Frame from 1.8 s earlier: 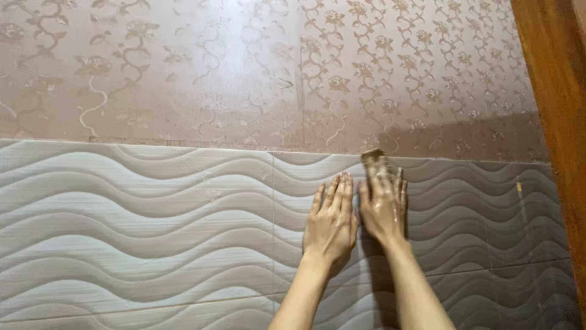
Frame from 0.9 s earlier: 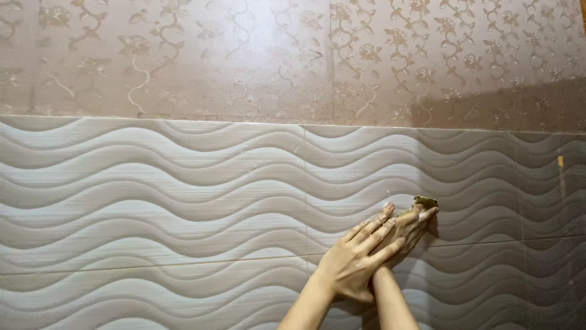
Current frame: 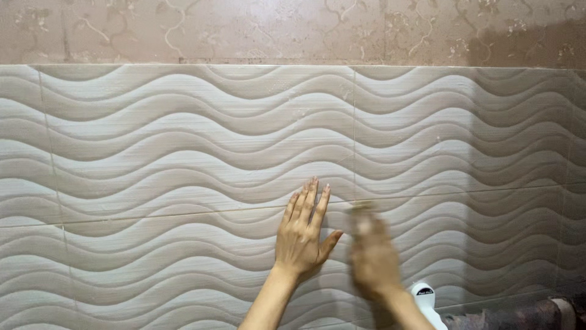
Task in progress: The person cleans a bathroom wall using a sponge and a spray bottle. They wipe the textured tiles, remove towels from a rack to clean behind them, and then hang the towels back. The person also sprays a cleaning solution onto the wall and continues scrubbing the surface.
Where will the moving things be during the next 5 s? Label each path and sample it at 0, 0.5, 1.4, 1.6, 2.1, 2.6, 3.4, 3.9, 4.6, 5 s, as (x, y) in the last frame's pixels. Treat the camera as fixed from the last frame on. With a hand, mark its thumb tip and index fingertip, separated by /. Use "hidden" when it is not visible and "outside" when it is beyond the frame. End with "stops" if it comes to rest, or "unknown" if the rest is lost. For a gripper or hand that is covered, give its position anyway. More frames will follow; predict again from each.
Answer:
green scouring sponge: (363, 213) (295, 169) (442, 207) (364, 221) (477, 226) (472, 168) (460, 198) (344, 251) (322, 279) (232, 311)
left hand: (344, 229)/(326, 187) (317, 246)/(291, 199) (372, 269)/(341, 211) (372, 261)/(339, 205) (385, 267)/(353, 211) (395, 252)/(368, 202) (390, 255)/(371, 209) (313, 280)/(306, 244) outside/(231, 292) outside/(209, 300)
right hand: (353, 242)/(356, 210) (293, 199)/(296, 170) (406, 216)/(445, 199) (345, 254)/(365, 223) (441, 217)/(487, 216) (435, 174)/(475, 157) (429, 205)/(470, 192) (335, 273)/(340, 248) (317, 292)/(321, 272) outside/(233, 317)

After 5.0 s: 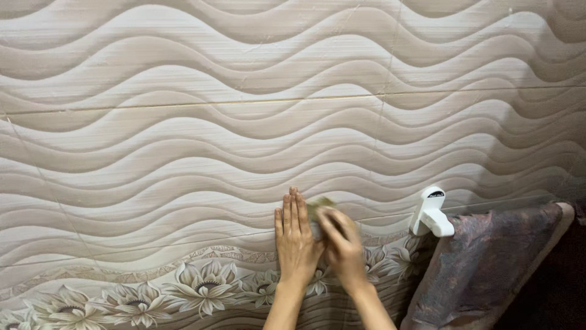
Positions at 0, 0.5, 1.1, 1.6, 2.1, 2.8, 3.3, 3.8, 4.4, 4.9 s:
green scouring sponge: (320, 209) (326, 224) (351, 247) (319, 249) (377, 235) (362, 258) (335, 254) (352, 273) (351, 266) (291, 247)
left hand: (331, 237)/(296, 195) (326, 242)/(291, 202) (342, 260)/(330, 211) (323, 266)/(292, 227) (341, 269)/(330, 231) (313, 272)/(321, 236) (316, 262)/(314, 232) (313, 260)/(312, 231) (301, 272)/(310, 236) (262, 279)/(262, 239)
right hand: (330, 234)/(323, 216) (326, 243)/(321, 225) (351, 274)/(345, 247) (330, 264)/(323, 246) (371, 253)/(374, 232) (344, 281)/(357, 260) (313, 270)/(336, 254) (323, 284)/(345, 273) (332, 275)/(355, 264) (283, 272)/(285, 252)

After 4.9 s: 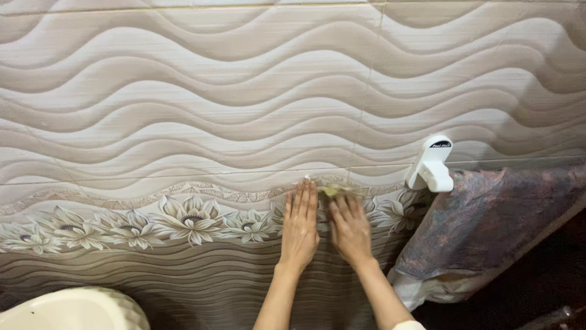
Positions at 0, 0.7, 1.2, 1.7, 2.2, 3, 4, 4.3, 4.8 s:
green scouring sponge: (338, 193) (287, 182) (236, 200) (111, 298) hidden hidden hidden hidden hidden
left hand: (308, 224)/(312, 184) (270, 218)/(263, 184) (240, 232)/(233, 204) (126, 322)/(110, 298) (168, 326)/(159, 303) (409, 276)/(400, 252) outside/(480, 325) outside outside
right hand: (328, 217)/(331, 198) (295, 206)/(291, 187) (242, 224)/(240, 201) (137, 325)/(120, 301) (171, 320)/(169, 298) (422, 267)/(427, 251) outside/(510, 329) outside outside

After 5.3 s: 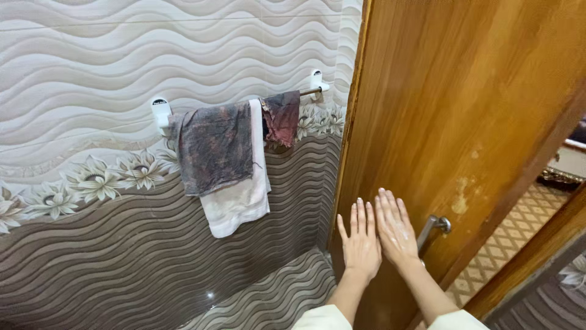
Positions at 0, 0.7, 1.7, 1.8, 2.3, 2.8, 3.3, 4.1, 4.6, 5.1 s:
wooden door: (453, 147) (389, 134) stops
small grey and maroon cloth: (281, 117) (281, 117) (218, 75) (217, 77) (237, 75) (298, 159) (360, 202) (470, 318) (485, 306) outside
left hand: (376, 236)/(366, 205) (393, 256)/(391, 223) (239, 99)/(225, 98) (237, 98)/(223, 100) (258, 103)/(251, 104) (307, 165)/(297, 159) (362, 228)/(349, 216) (473, 319)/(473, 284) (489, 309)/(510, 297) outside
right hand: (383, 225)/(381, 197) (405, 249)/(403, 221) (244, 97)/(257, 90) (244, 98)/(247, 93) (280, 107)/(282, 100) (333, 181)/(329, 190) (383, 236)/(400, 243) outside outside outside

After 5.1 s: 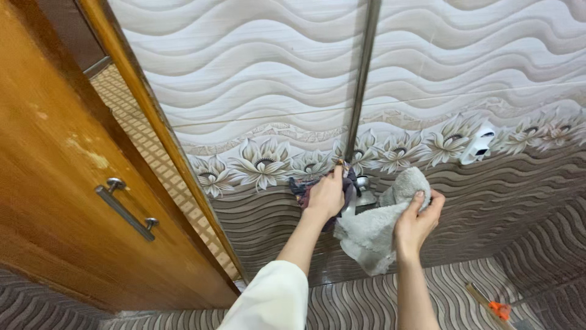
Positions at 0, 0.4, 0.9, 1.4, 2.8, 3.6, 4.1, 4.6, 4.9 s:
small grey and maroon cloth: (334, 192) (335, 188) (356, 179) stops
pale grey cloth: (383, 225) (381, 229) (410, 245) (466, 328) hidden hidden hidden hidden hidden
left hand: (336, 191)/(337, 169) (360, 189)/(366, 173) (414, 222)/(449, 193) (464, 318)/(487, 317) unknown
right hand: (421, 192)/(426, 193) (413, 196)/(415, 197) (437, 222)/(439, 217) (467, 325)/(501, 325) unknown

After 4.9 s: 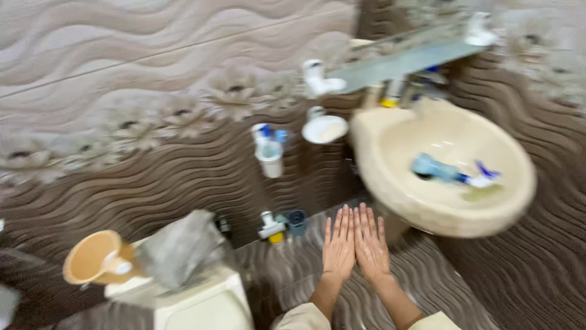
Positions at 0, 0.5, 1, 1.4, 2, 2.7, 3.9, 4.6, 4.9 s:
left hand: (350, 239)/(351, 211) (498, 283)/(517, 254) outside outside outside outside outside unknown
right hand: (361, 238)/(357, 210) (511, 291)/(528, 257) outside outside outside unknown

